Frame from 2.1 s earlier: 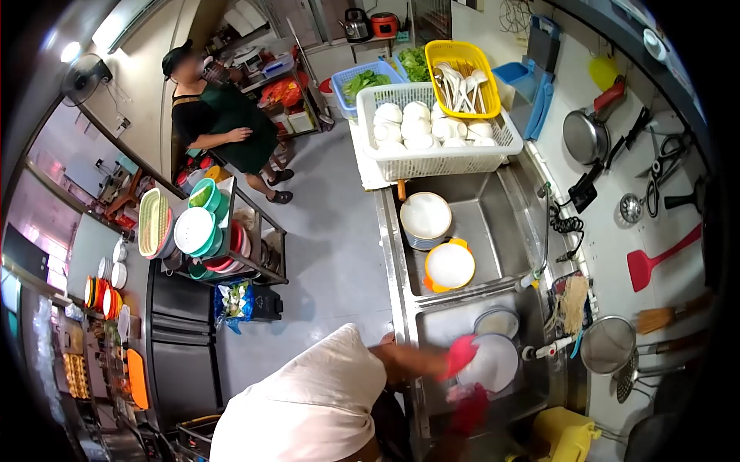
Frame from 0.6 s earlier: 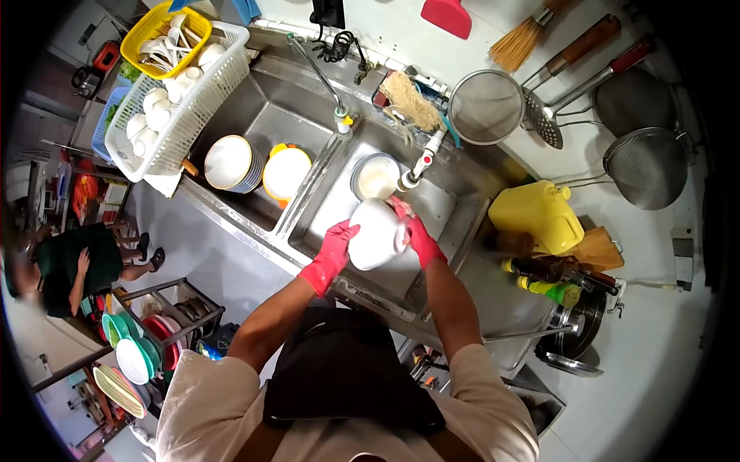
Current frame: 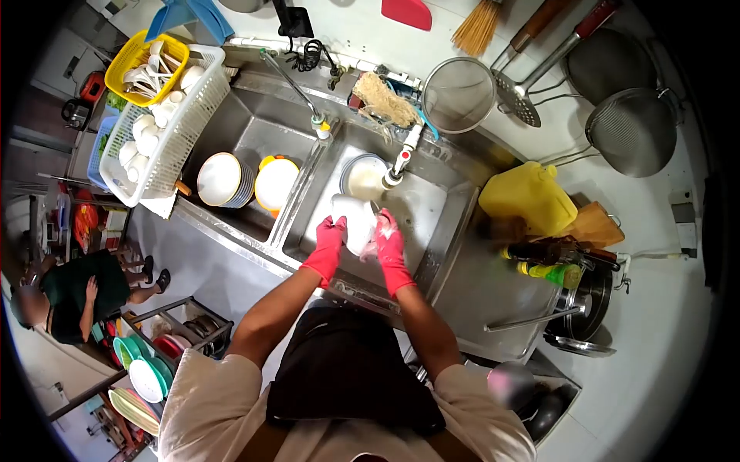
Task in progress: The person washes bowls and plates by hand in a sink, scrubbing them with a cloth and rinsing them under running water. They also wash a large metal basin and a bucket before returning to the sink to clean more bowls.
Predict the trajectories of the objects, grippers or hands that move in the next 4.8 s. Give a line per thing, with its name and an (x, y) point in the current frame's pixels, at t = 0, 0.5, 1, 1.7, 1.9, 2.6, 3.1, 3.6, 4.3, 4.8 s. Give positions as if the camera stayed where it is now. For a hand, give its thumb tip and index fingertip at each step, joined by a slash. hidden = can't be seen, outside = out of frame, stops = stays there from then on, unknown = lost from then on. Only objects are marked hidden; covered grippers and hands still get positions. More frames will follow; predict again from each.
white bowl with blue rim: (354, 223) (359, 234) (355, 222) (361, 230) (353, 222) (362, 242) (379, 254) (358, 260) (346, 238) (324, 190)
pink dishcloth: (379, 236) (385, 235) (372, 228) (385, 245) (369, 224) (398, 236) (398, 216) (373, 222) (353, 200) (346, 235)
left hand: (344, 216)/(344, 216) (340, 217)/(342, 218) (350, 217)/(351, 218) (345, 230)/(347, 225) (352, 228)/(356, 227) (337, 223)/(344, 222) (369, 260)/(372, 255) (366, 252)/(369, 249) (342, 245)/(348, 234) (312, 216)/(315, 204)
right hand: (381, 226)/(388, 208) (381, 227)/(382, 215) (364, 228)/(365, 221) (384, 233)/(388, 227) (363, 227)/(365, 212) (397, 213)/(385, 218) (392, 211)/(388, 212) (365, 220)/(372, 219) (347, 199)/(346, 193) (355, 210)/(345, 215)

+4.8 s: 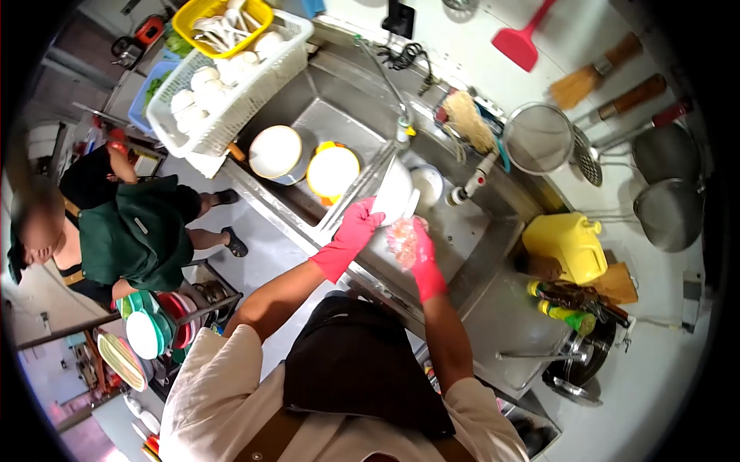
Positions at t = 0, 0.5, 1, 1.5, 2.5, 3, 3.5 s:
white bowl with blue rim: (394, 192) (273, 149) stops
white bowl with blue rim: (425, 185) (425, 185) (425, 185) (424, 218) (450, 246) (447, 228) (427, 227)
pink dishcloth: (402, 240) (438, 266) (443, 269) (456, 286) (464, 289) (463, 290) (412, 235)
left hand: (384, 215)/(389, 205) (289, 161)/(290, 151) (404, 200)/(398, 199) (406, 222)/(402, 222) (438, 251)/(440, 240) (451, 243)/(438, 215) (418, 219)/(412, 199)
right hand: (417, 219)/(406, 221) (446, 248)/(440, 248) (450, 256)/(446, 253) (465, 275)/(459, 273) (471, 278)/(465, 277) (473, 277)/(465, 276) (414, 225)/(410, 223)

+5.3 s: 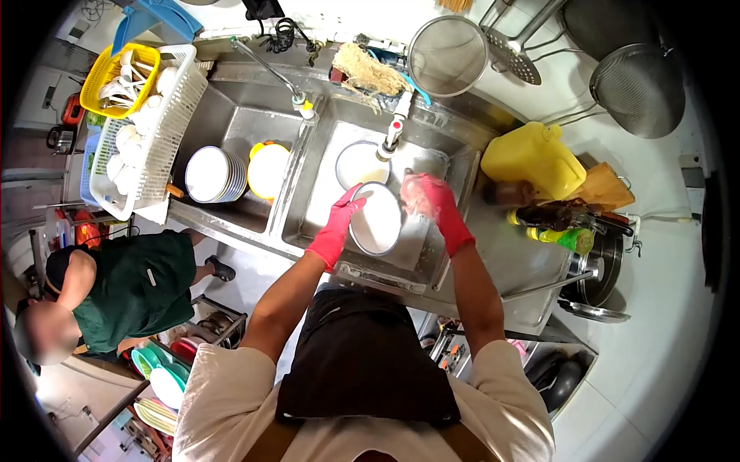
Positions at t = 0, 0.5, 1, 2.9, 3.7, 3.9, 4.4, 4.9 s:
white bowl with blue rim: (375, 218) (390, 225) (384, 229) (378, 201) (361, 216) (352, 208) (347, 209) (346, 211)
pink dishcloth: (416, 194) (409, 195) (404, 195) (389, 213) (404, 193) (385, 223) (379, 221) (377, 213)
left hand: (365, 201)/(363, 185) (379, 215)/(387, 190) (364, 215)/(382, 192) (366, 184)/(370, 185) (326, 208)/(333, 201) (323, 202)/(332, 196) (326, 198)/(330, 201) (323, 195)/(328, 198)
right hand: (412, 185)/(406, 183) (409, 201)/(416, 189) (401, 218)/(391, 201) (385, 218)/(391, 205) (377, 195)/(378, 191) (389, 209)/(384, 202) (378, 215)/(376, 207) (371, 208)/(370, 204)

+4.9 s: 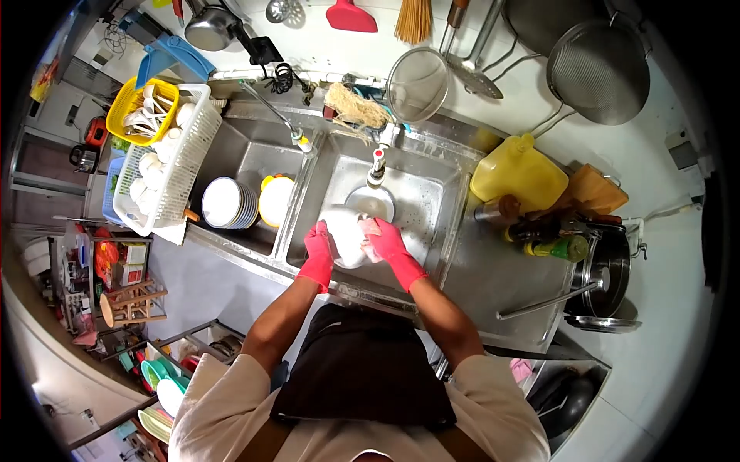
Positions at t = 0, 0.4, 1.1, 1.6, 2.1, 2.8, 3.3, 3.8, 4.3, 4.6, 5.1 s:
white bowl with blue rim: (345, 236) (343, 231) (213, 192) (218, 200) stops
white bowl with blue rim: (370, 202) (370, 202) (370, 202) (370, 202) (375, 214) (352, 220) (355, 226) (356, 229) (352, 230) (355, 228) (349, 231)
pink dishcloth: (370, 236) (375, 236) (378, 246) (407, 245) (424, 261) (362, 214) (344, 230) (345, 227) (365, 246) (348, 239) (361, 241)
left hand: (321, 220)/(327, 224) (318, 212)/(325, 215) (226, 201)/(224, 191) (328, 211)/(327, 204) (368, 228)/(371, 230) (339, 233)/(333, 226) (338, 227)/(344, 217) (339, 215)/(339, 206) (332, 213)/(335, 206) stops
right hand: (363, 230)/(363, 227) (370, 226)/(375, 222) (378, 235)/(375, 238) (399, 236)/(401, 234) (427, 254)/(424, 252) (351, 219)/(364, 209) (337, 232)/(341, 231) (344, 236)/(344, 234) (358, 243)/(361, 239) (343, 238)/(344, 233) (357, 248)/(363, 241)

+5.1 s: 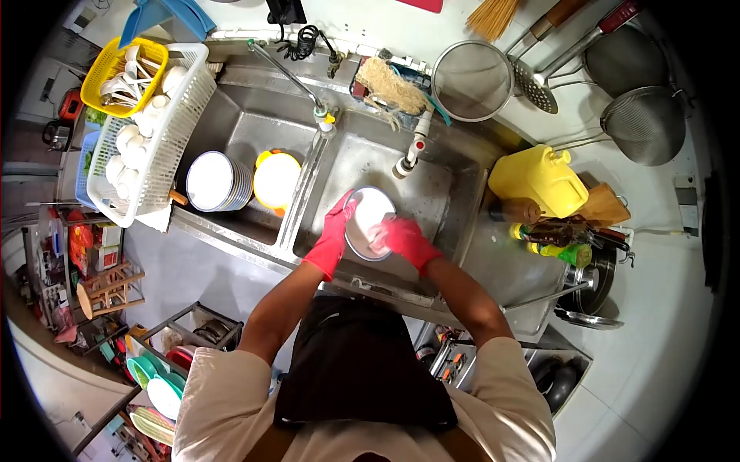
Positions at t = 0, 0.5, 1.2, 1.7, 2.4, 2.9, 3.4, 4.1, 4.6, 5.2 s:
white bowl with blue rim: (370, 223) (374, 241) (374, 223) (369, 213) (373, 206) (378, 237) (362, 207) (358, 217) (330, 194) (206, 180)
pink dishcloth: (382, 234) (383, 193) (405, 237) (396, 234) (389, 222) (374, 198) (396, 227) (388, 224) (404, 229) (401, 242)
left hand: (352, 201)/(356, 194) (371, 231)/(379, 208) (356, 209)/(355, 201) (355, 224)/(348, 217) (372, 198)/(373, 197) (379, 235)/(384, 225) (358, 212)/(357, 208) (346, 206)/(349, 205) (325, 207)/(326, 198) (222, 190)/(222, 183)
right hand: (378, 242)/(383, 233) (383, 194)/(381, 191) (400, 235)/(397, 231) (392, 225)/(398, 220) (380, 234)/(380, 217) (371, 199)/(366, 189) (376, 214)/(388, 201) (381, 217)/(380, 211) (408, 219)/(404, 219) (405, 231)/(398, 231)

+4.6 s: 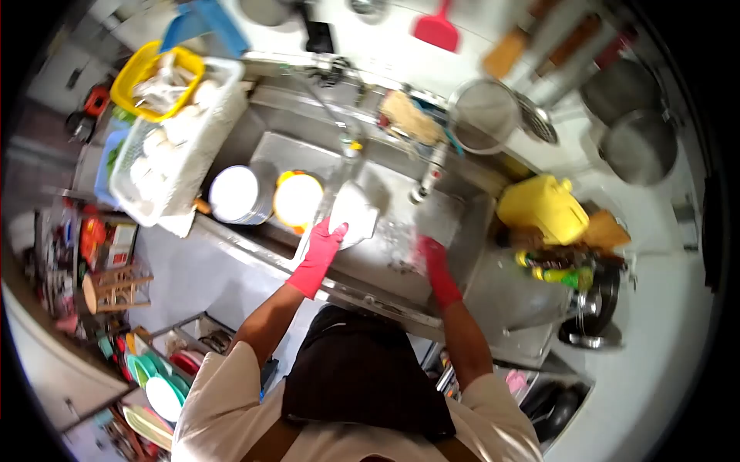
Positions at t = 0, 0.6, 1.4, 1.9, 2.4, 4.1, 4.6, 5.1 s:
white bowl with blue rim: (351, 215) (231, 192) (231, 192) (231, 192) (231, 192) hidden hidden hidden
pink dishcloth: (416, 252) (413, 263) (457, 160) (459, 160) (459, 160) hidden hidden hidden
left hand: (347, 226)/(348, 218) (247, 204)/(247, 196) (328, 249)/(327, 229) (365, 259)/(364, 246) (321, 237)/(342, 229) (109, 238)/(116, 230) (154, 214)/(160, 211) (186, 189)/(190, 186)
right hand: (421, 243)/(416, 243) (417, 253)/(411, 254) (462, 179)/(459, 181) (436, 238)/(429, 248) (406, 247)/(406, 242) (157, 212)/(163, 213) (216, 190)/(218, 190) (215, 132)/(224, 127)

